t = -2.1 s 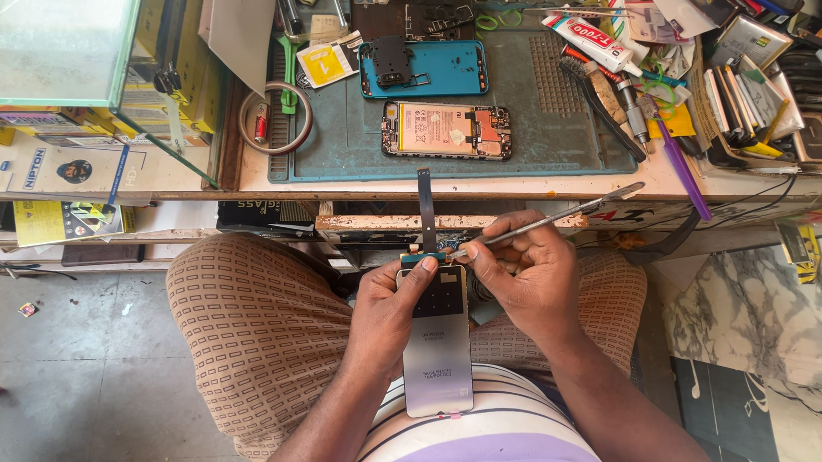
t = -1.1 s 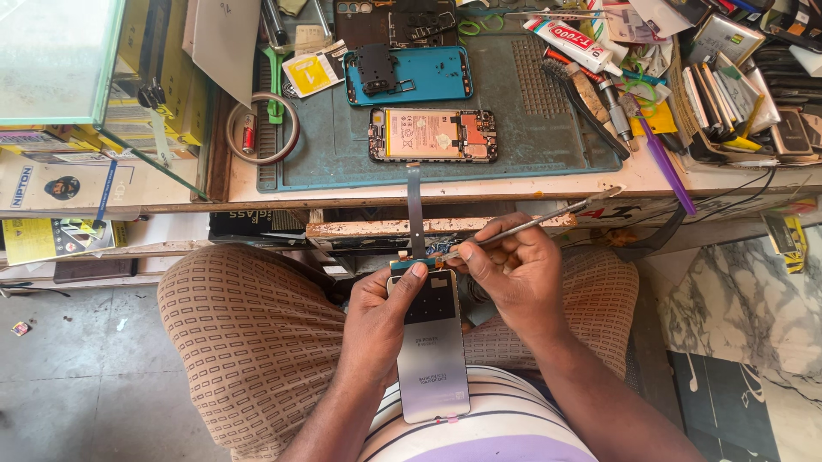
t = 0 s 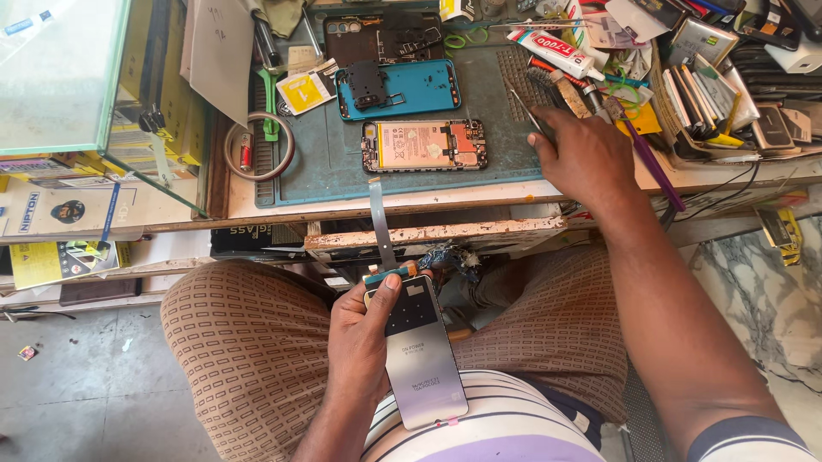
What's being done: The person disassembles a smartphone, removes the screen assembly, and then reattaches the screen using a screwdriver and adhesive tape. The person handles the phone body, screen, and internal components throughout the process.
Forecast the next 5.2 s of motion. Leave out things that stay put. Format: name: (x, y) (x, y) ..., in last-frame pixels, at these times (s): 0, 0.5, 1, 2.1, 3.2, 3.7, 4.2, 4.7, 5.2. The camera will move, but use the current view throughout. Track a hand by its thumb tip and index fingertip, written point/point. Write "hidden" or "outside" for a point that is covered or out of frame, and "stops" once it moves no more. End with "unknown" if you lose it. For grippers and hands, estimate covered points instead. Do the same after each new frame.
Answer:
phone body with exposed battery: (424, 146) (424, 146) (424, 146) (424, 146) (405, 76) (393, 151) stops
black cleaning brush: (555, 94) (555, 94) (555, 94) (555, 94) (555, 94) (555, 94) (555, 94) (606, 84) (667, 14)
worn flat beige tool: (573, 99) (573, 99) (573, 99) (573, 99) (573, 99) (573, 99) (573, 99) (571, 89) (621, 69)
right hand: (535, 141)/(539, 114) (456, 87)/(475, 96) (457, 71)/(466, 78) (451, 93)/(463, 95) (444, 121)/(439, 34) (420, 181)/(428, 128) (552, 118)/(563, 114) (563, 112)/(594, 103) (627, 49)/(639, 46)

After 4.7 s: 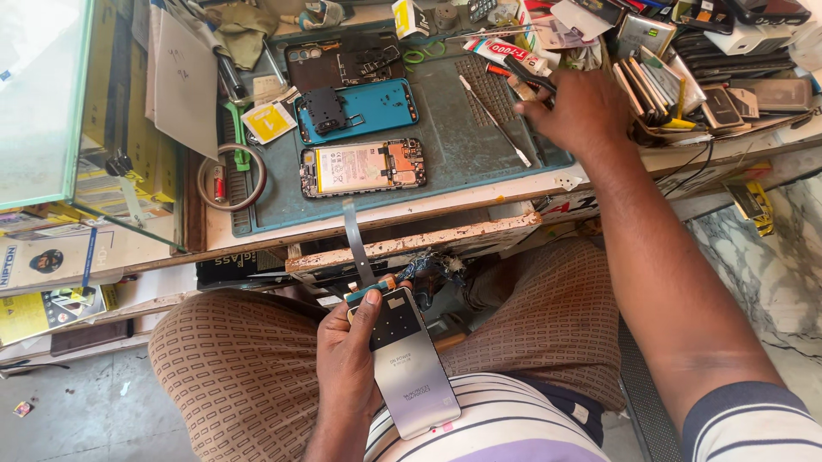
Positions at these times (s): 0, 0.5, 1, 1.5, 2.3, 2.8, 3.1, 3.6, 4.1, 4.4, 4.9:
black cleaning brush: (537, 87) (578, 20) (538, 31) (535, 1) hidden hidden hidden hidden hidden hidden hidden
worn flat beige tool: (524, 91) (569, 67) (529, 115) stops
T-7000 glue tube: (509, 56) (509, 56) (509, 56) (514, 29) (493, 85) (486, 79) (487, 77) (495, 66) (523, 29) (507, 39) (507, 40)
right hand: (524, 112)/(553, 100) (575, 47)/(586, 43) (523, 62)/(532, 35) (530, 45)/(541, 25) (517, 48)/(514, 27) (501, 77)/(501, 72) (505, 103)/(511, 78) (509, 79)/(519, 69) (539, 49)/(541, 45) (525, 75)/(529, 73) (525, 72)/(521, 66)

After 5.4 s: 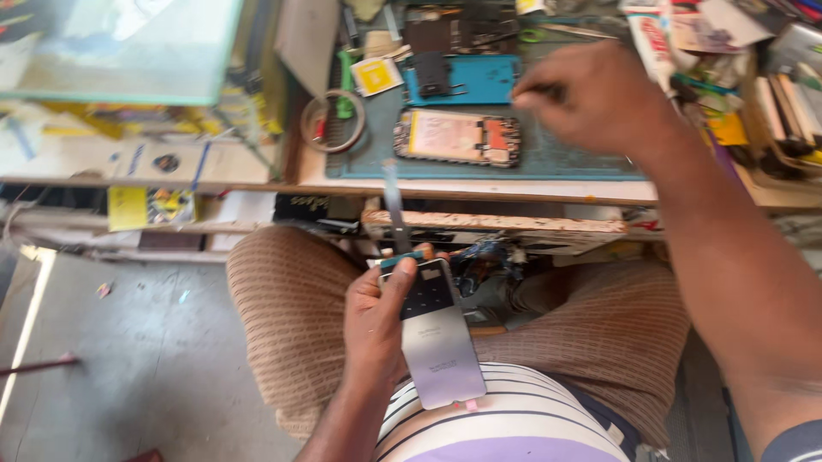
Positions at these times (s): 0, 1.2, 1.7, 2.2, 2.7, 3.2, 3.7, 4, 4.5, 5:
phone screen assembly with flex cable: (437, 334) (410, 348) (486, 330) (497, 330) (505, 334) (506, 333) (506, 333) (506, 334) (507, 332) (502, 310)
clear printed plastic film: (166, 163) (430, 124) (578, 200) (712, 178) (595, 205) (596, 204) (617, 209) (618, 241) (550, 304) (579, 293)
left hand: (406, 265)/(424, 258) (375, 276)/(394, 267) (472, 251)/(487, 255) (486, 255)/(501, 259) (496, 261)/(511, 263) (498, 262)/(512, 268) (500, 263)/(515, 271) (501, 262)/(515, 274) (505, 260)/(515, 282) (511, 238)/(511, 265)
right hand: (516, 104)/(519, 94) (507, 181)/(505, 131) (571, 247)/(596, 179) (688, 240)/(664, 204) (550, 269)/(566, 244) (545, 260)/(553, 241) (539, 259)/(548, 244) (537, 257)/(545, 242) (526, 274)/(549, 250) (542, 244)/(544, 233)

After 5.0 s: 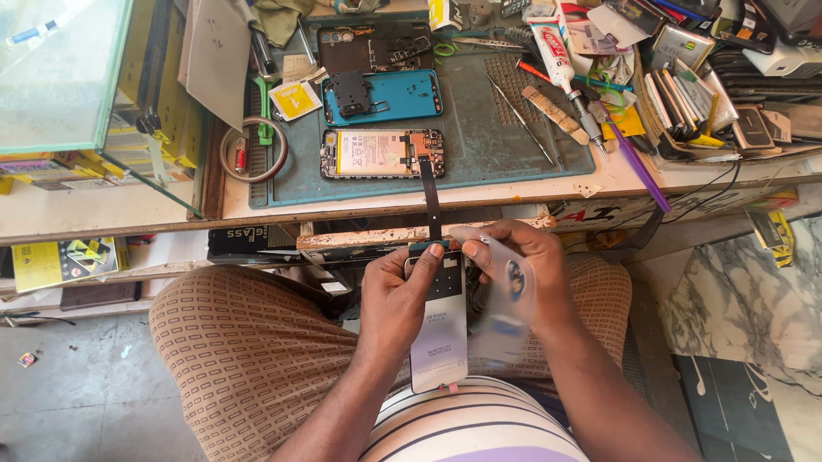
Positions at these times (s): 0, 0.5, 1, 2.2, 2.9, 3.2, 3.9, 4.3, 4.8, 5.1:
phone screen assembly with flex cable: (438, 322) (441, 328) (439, 329) (439, 330) (441, 330) (443, 326) (438, 320) (396, 304) (395, 304) (417, 283)
clear printed plastic film: (506, 295) (550, 205) (530, 201) (545, 264) (491, 305) (479, 312) (572, 332) (472, 298) (457, 310) hidden
left hand: (437, 250)/(443, 275) (446, 253)/(447, 282) (446, 257)/(451, 280) (442, 258)/(444, 288) (445, 263)/(450, 277) (441, 265)/(449, 271) (430, 257)/(437, 250) (371, 245)/(377, 227) (367, 246)/(373, 226) (389, 226)/(399, 211)
right hand: (469, 251)/(470, 240) (472, 254)/(474, 242) (468, 254)/(471, 235) (460, 263)/(464, 252) (450, 257)/(461, 246) (450, 256)/(456, 250) (475, 282)/(477, 271) (512, 304)/(510, 287) (480, 309)/(472, 290) (472, 282)/(440, 273)

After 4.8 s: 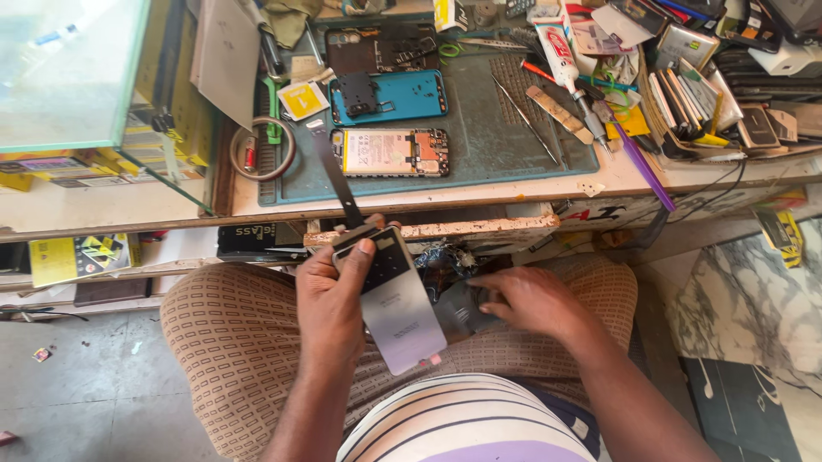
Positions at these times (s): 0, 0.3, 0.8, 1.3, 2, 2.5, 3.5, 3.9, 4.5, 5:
phone screen assembly with flex cable: (397, 302) (419, 281) (443, 282) (447, 292) (460, 306) (457, 303) (453, 309) (453, 318) (454, 326) (452, 325)
left hand: (369, 244)/(375, 225) (391, 224)/(400, 209) (357, 205)/(400, 221) (394, 248)/(411, 259) (412, 266)/(415, 276) (408, 258)/(415, 272) (420, 270)/(411, 279) (429, 278)/(413, 295) (417, 281)/(425, 285) (432, 279)/(433, 281)
right hand: (482, 307)/(475, 288) (473, 279)/(441, 270) (478, 291)/(466, 292) (480, 297)/(476, 304) (491, 308)/(479, 308) (488, 305)/(475, 303) (456, 297)/(444, 298) (437, 299)/(434, 297) (435, 299)/(438, 303) (433, 308)/(438, 306)

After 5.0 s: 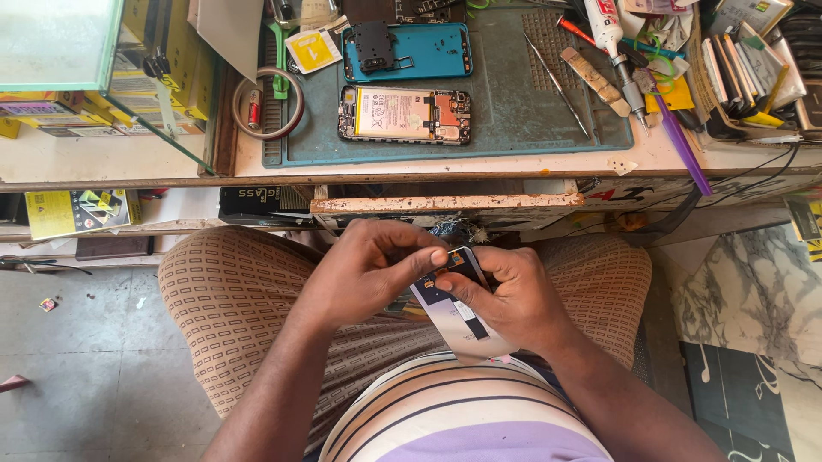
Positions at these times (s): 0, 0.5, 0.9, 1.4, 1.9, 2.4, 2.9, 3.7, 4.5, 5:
phone screen assembly with flex cable: (462, 305) (460, 306) (469, 293) (471, 289) (470, 292) (467, 288) (465, 282) (528, 190) (520, 123) (521, 122)
metal pry tool: (556, 85) (556, 85) (556, 85) (556, 85) (556, 85) (556, 85) (556, 85) (556, 85) (556, 85) (576, 78)
left hand: (445, 256)/(445, 258) (451, 260)/(447, 259) (435, 257)/(435, 259) (441, 262)/(444, 247) (437, 259)/(443, 252) (433, 246)/(438, 243) (428, 239)/(433, 243) (447, 228)/(450, 216) (438, 253)/(443, 242) (416, 224)/(424, 207)
right hand: (443, 286)/(448, 284) (443, 285)/(448, 279) (452, 270)/(451, 270) (461, 263)/(457, 262) (475, 251)/(466, 261) (472, 251)/(459, 252) (465, 274)/(464, 271) (533, 176)/(528, 163) (523, 114)/(536, 75) (540, 78)/(546, 64)

